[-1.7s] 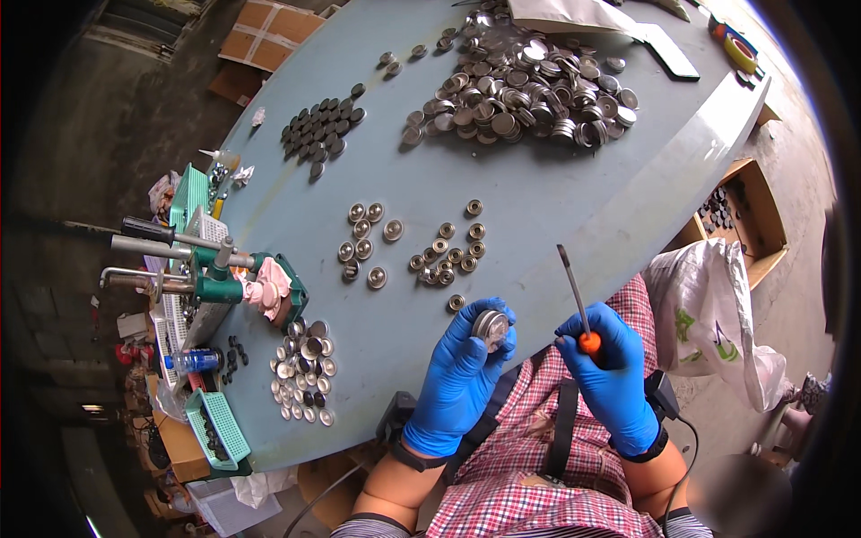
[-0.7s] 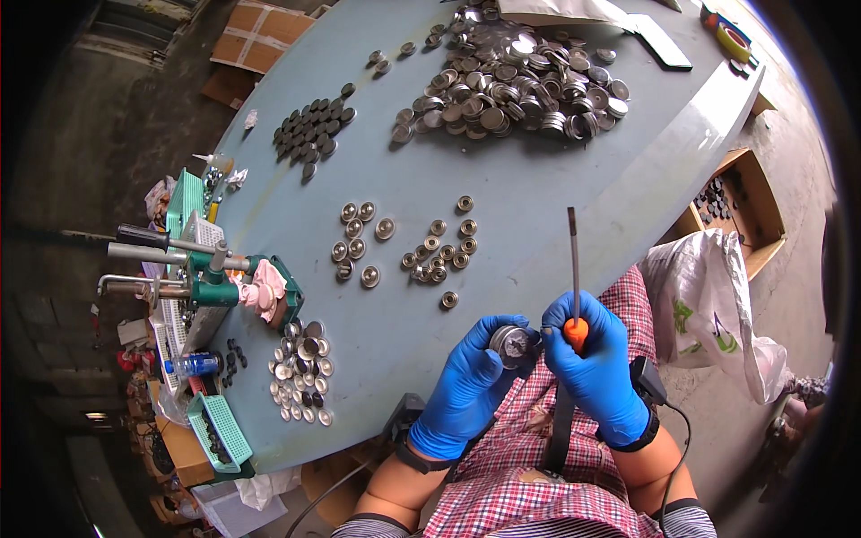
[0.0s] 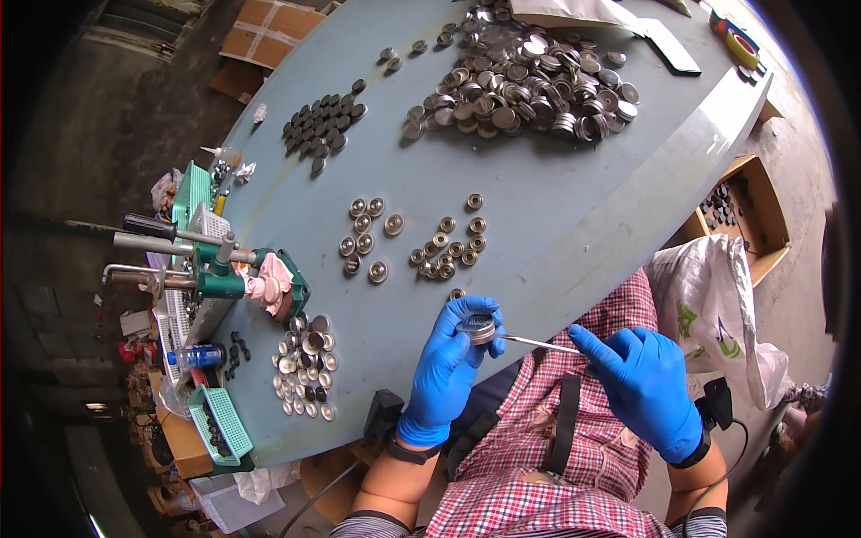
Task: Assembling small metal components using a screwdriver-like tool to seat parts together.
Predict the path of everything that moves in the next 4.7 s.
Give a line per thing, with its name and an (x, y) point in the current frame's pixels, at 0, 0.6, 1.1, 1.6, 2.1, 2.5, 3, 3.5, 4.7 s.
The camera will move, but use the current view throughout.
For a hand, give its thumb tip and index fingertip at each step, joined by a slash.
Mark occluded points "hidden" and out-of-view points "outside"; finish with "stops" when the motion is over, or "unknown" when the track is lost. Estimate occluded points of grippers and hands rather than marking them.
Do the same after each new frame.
orange-handled screwdriver: (581, 352) (575, 362) (556, 369) (562, 369) (564, 349) (553, 346) (551, 340) (525, 360) (482, 304)
round metal cap assembly: (479, 328) (480, 340) (489, 339) (478, 340) (489, 334) (467, 322) (476, 317) (456, 318) (322, 327)
left hand: (463, 338)/(488, 304) (465, 333)/(491, 319) (483, 346)/(502, 310) (452, 321)/(497, 312) (472, 314)/(506, 313) (453, 306)/(478, 296) (450, 310)/(485, 291) (443, 320)/(470, 306) (351, 336)/(343, 322)
right hand: (604, 371)/(575, 327) (603, 383)/(568, 343) (556, 395)/(542, 350) (563, 390)/(556, 362) (594, 360)/(573, 335) (563, 360)/(548, 335) (552, 359)/(543, 334) (525, 376)/(520, 356) (494, 287)/(460, 304)

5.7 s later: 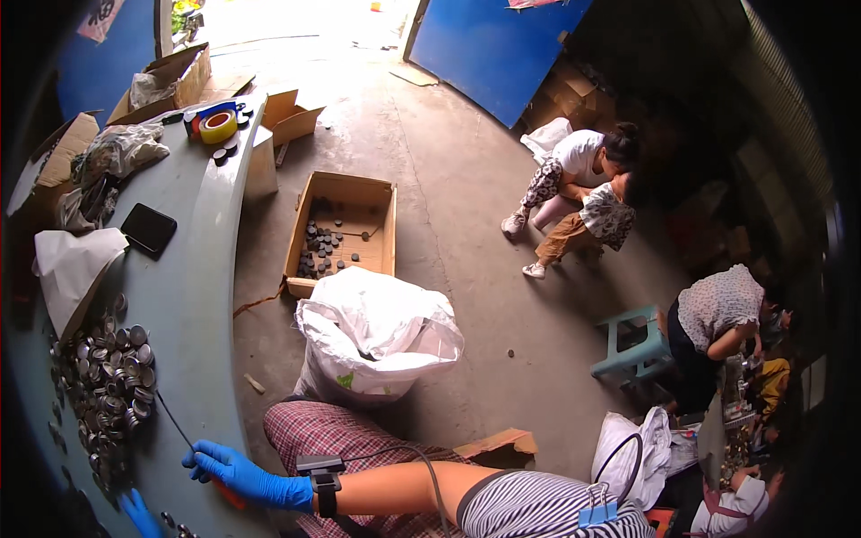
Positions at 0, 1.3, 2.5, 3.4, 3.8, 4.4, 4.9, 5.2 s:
orange-handled screwdriver: (202, 460) (185, 424) (220, 446) (259, 529) outside outside outside outside
round metal cap assembly: hidden hidden (194, 493) outside outside outside outside outside
left hand: (138, 499)/(123, 490) (121, 457)/(111, 462) (207, 503)/(184, 483) outside outside outside outside outside
right hand: (195, 457)/(191, 466) (182, 422)/(175, 431) (215, 445)/(208, 450) outside/(240, 535) outside outside outside outside

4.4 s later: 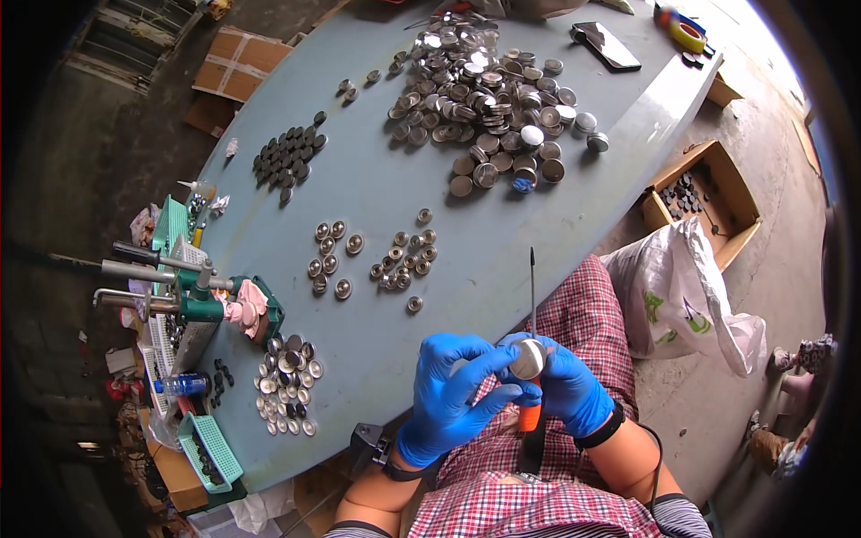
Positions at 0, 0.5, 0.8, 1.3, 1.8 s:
round metal cap assembly: (526, 358) (510, 354) (504, 343) (438, 336) (435, 343)
left hand: (519, 389)/(513, 351) (503, 371)/(510, 330) (503, 359)/(501, 324) (433, 349)/(447, 313) (428, 346)/(448, 326)
right hand: (560, 354)/(496, 355) (508, 373)/(514, 336) (507, 357)/(505, 330) (560, 356)/(525, 326) (558, 359)/(517, 330)

